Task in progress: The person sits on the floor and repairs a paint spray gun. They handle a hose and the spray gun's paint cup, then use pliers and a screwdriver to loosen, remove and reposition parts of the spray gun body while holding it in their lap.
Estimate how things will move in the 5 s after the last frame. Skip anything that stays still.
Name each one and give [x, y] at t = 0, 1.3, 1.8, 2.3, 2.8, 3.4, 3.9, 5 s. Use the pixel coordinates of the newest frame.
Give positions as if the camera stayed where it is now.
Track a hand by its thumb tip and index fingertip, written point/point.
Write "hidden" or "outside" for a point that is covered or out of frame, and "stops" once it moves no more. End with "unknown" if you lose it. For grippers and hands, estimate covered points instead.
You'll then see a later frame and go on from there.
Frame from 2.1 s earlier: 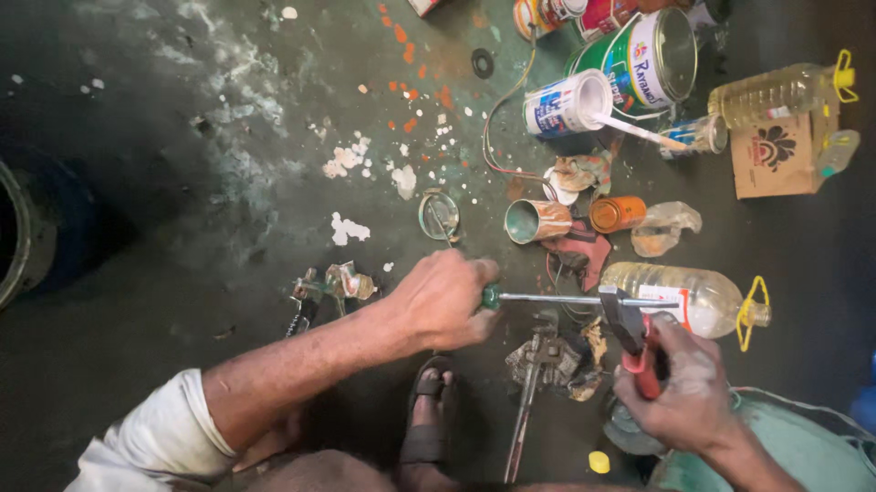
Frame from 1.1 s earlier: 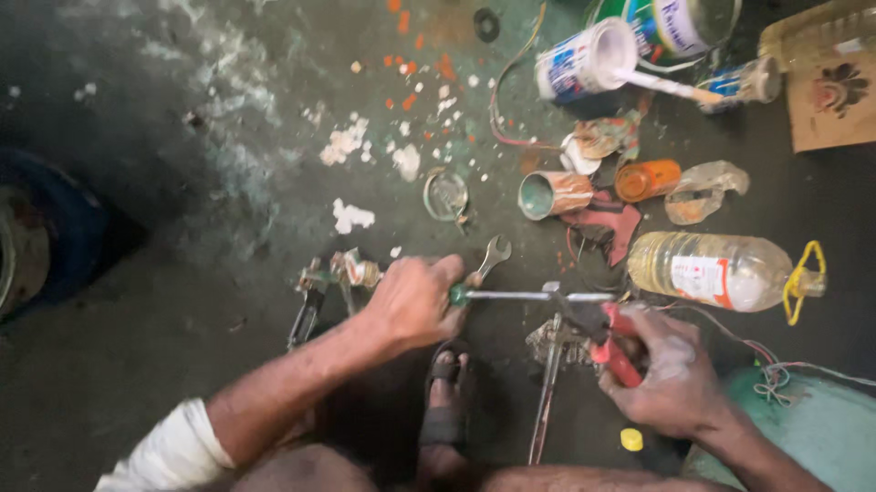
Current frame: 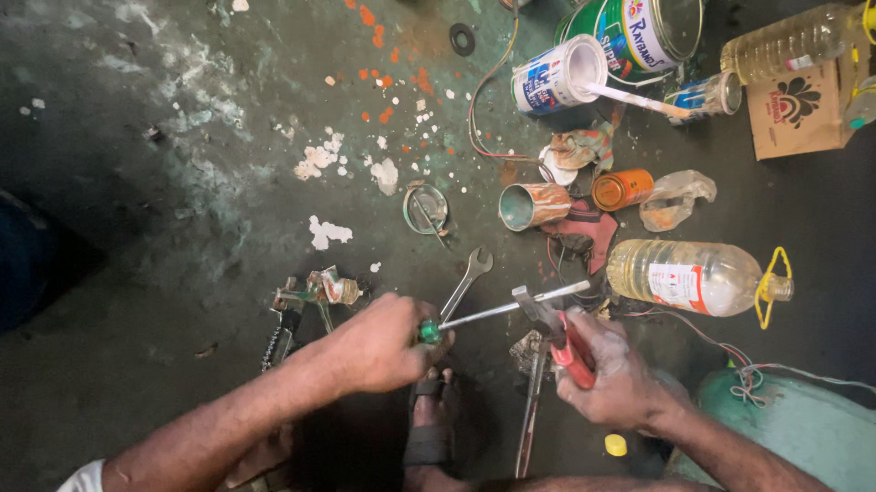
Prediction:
green-handled screwdriver: [472, 317] [448, 333] [450, 337] [448, 338] [444, 339] [458, 346] [500, 396] [457, 385]
red-handled pliers: [558, 336] [547, 356] [554, 356] [557, 354] [557, 356] [585, 359] [628, 392] [582, 392]
left hand: [444, 341]/[416, 348] [423, 349]/[400, 348] [427, 346]/[402, 342] [417, 357]/[395, 356] [420, 360]/[391, 351] [415, 369]/[394, 351] [453, 370]/[412, 363] [420, 396]/[405, 389]
right hand: [562, 376]/[553, 321] [562, 400]/[557, 349] [560, 396]/[559, 336] [564, 401]/[562, 339] [560, 401]/[559, 346] [576, 398]/[578, 356] [584, 369]/[602, 357] [582, 405]/[574, 358]

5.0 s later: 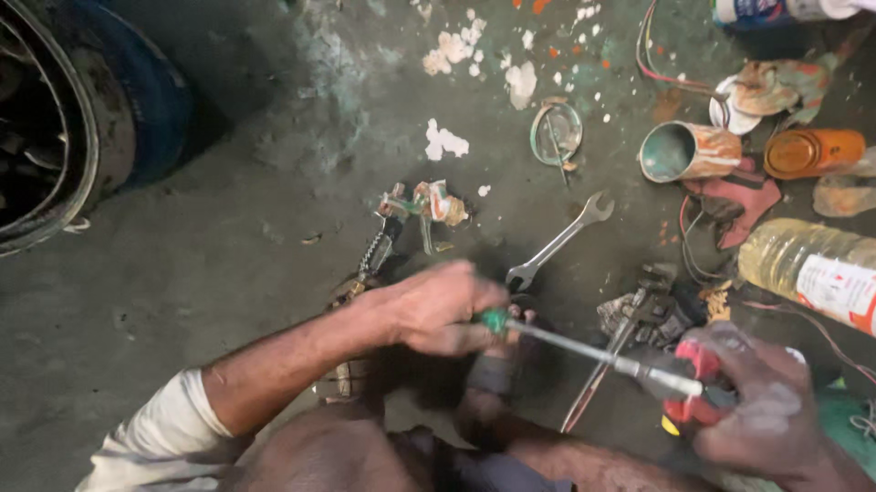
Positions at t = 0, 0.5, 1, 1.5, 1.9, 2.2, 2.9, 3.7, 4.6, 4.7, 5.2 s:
green-handled screwdriver: [554, 340] [583, 351] [553, 394] [543, 410] [589, 320] [539, 360] [569, 337] [591, 310] [596, 285] [596, 288] [585, 300]
red-handled pliers: [688, 383] [719, 385] [701, 448] [683, 450] [713, 367] [680, 404] [699, 367] [723, 355] [733, 335] [733, 337] [724, 344]
left hand: [512, 340]/[496, 327] [516, 339]/[499, 319] [498, 365]/[486, 344] [477, 386]/[468, 370] [513, 326]/[512, 302] [504, 353]/[475, 343] [508, 369]/[473, 368] [518, 281]/[508, 330] [518, 318]/[520, 285] [515, 317]/[523, 284] [504, 295]/[504, 327]
right hand: [682, 395]/[692, 346] [689, 392]/[717, 346] [701, 453]/[713, 396] [682, 426]/[701, 390] [680, 387]/[706, 334] [671, 396]/[688, 351] [667, 387]/[685, 346] [689, 392]/[708, 362] [685, 390]/[709, 359] [688, 393]/[705, 363] [678, 389]/[695, 359]

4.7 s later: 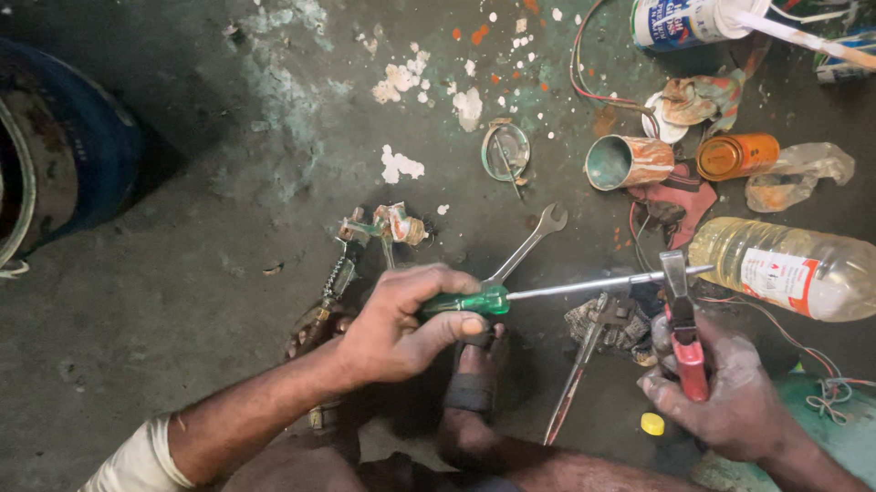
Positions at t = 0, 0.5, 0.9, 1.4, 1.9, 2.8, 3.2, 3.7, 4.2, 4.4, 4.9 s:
green-handled screwdriver: [550, 291] [543, 304] [542, 317] [535, 309] [532, 300] [525, 296] [505, 298] [494, 309] [437, 280] [498, 290] [458, 330]
red-handled pliers: [684, 328] [677, 335] [670, 349] [656, 338] [653, 329] [646, 326] [608, 318] [595, 325] [540, 308] stops
left hand: [477, 326]/[482, 294] [466, 306]/[470, 339] [462, 322]/[467, 348] [466, 338]/[457, 314] [464, 328]/[470, 323] [462, 323]/[449, 291] [454, 336]/[453, 317] [442, 340]/[416, 336] [420, 337]/[400, 334] [473, 354]/[469, 317] [366, 267]/[334, 239]
right hand: [652, 387]/[664, 356] [642, 384]/[655, 353] [639, 385]/[646, 347] [632, 388]/[638, 353] [627, 388]/[633, 357] [619, 391]/[623, 354] [592, 386]/[595, 357] [599, 372]/[602, 299] [515, 334]/[547, 288] [477, 340]/[461, 310] [485, 358]/[483, 326]

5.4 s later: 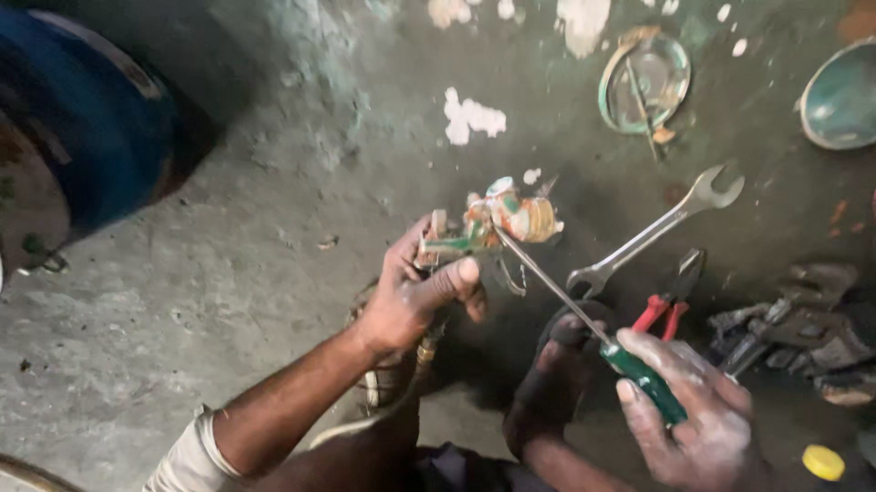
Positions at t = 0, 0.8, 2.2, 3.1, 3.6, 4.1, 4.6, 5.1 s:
green-handled screwdriver: [589, 323] [579, 336] [561, 331] [527, 316] [522, 314] [530, 305] [608, 339] [616, 338]
paint spray gun with hose: [482, 235] [478, 222] [464, 214] [453, 207] [448, 210] [463, 216] [463, 244] [472, 245]
left hand: [474, 267]/[473, 249] [499, 267]/[488, 251] [490, 261]/[470, 249] [473, 239]/[475, 246] [465, 235]/[471, 260] [481, 252]/[483, 258] [483, 297]/[471, 289] [501, 289]/[492, 283]
right hand: [622, 383]/[633, 338] [638, 380]/[636, 396] [604, 389]/[610, 378] [561, 374]/[559, 355] [552, 381]/[551, 351] [564, 378]/[564, 348] [667, 421]/[666, 373] [696, 432]/[681, 389]

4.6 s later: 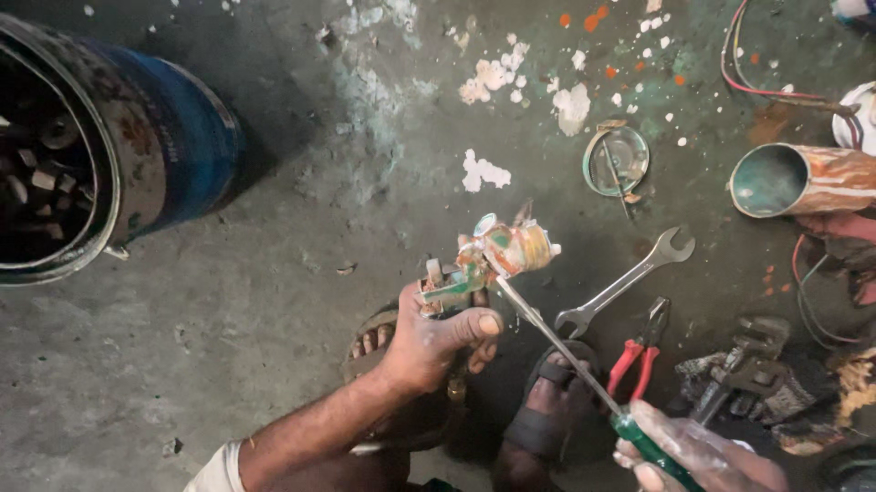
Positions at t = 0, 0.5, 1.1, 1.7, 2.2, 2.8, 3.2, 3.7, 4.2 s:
green-handled screwdriver: [591, 383] [597, 383] [639, 429] [602, 394] [603, 395] [637, 422] [635, 423] [635, 430] [623, 426]
paint spray gun with hose: [479, 267] [487, 268] [492, 307] [484, 310] [480, 319] [487, 302] stops
left hand: [492, 315]/[479, 313] [507, 310]/[497, 308] [503, 344]/[483, 331] [493, 348]/[471, 342] [487, 362]/[462, 357] [486, 334]/[485, 331] [500, 346]/[491, 341] [506, 337]/[501, 338] [504, 337]/[503, 320]
right hand: [649, 463]/[645, 414] [676, 474]/[659, 432] outside/[694, 438] [681, 469]/[646, 411] [687, 454]/[649, 407] [694, 480]/[705, 441] [691, 487]/[697, 443] outside/[708, 452] outside/[683, 461]

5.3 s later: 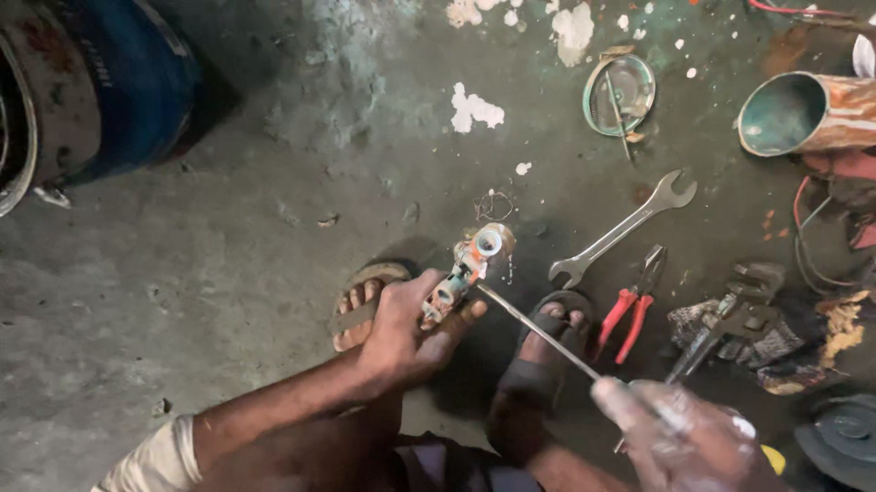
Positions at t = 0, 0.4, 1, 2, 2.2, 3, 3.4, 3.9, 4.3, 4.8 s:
green-handled screwdriver: [575, 361] [575, 378] [592, 367] [628, 256] [630, 262] [578, 265] [577, 298] [573, 262] [576, 270] [552, 267]
paint spray gun with hose: [464, 271] [466, 276] [458, 253] [560, 274] [563, 286] [486, 245] [481, 238] [503, 284] [497, 289] [492, 279]
left hand: [476, 309]/[451, 306] [477, 317]/[459, 305] [469, 292]/[447, 296] [517, 359]/[530, 290] [517, 335]/[510, 290] [497, 284]/[507, 262] [488, 272]/[506, 241] [481, 285]/[508, 327] [476, 317]/[453, 268] [482, 299]/[482, 280]
right hand: [628, 425]/[609, 385] [634, 422]/[614, 382] [642, 433]/[639, 381] [562, 338]/[577, 295] [569, 343]/[579, 293] [551, 325]/[567, 285] [592, 363]/[587, 315] [539, 339]/[556, 296] [529, 341]/[548, 306] [515, 348]/[535, 301]

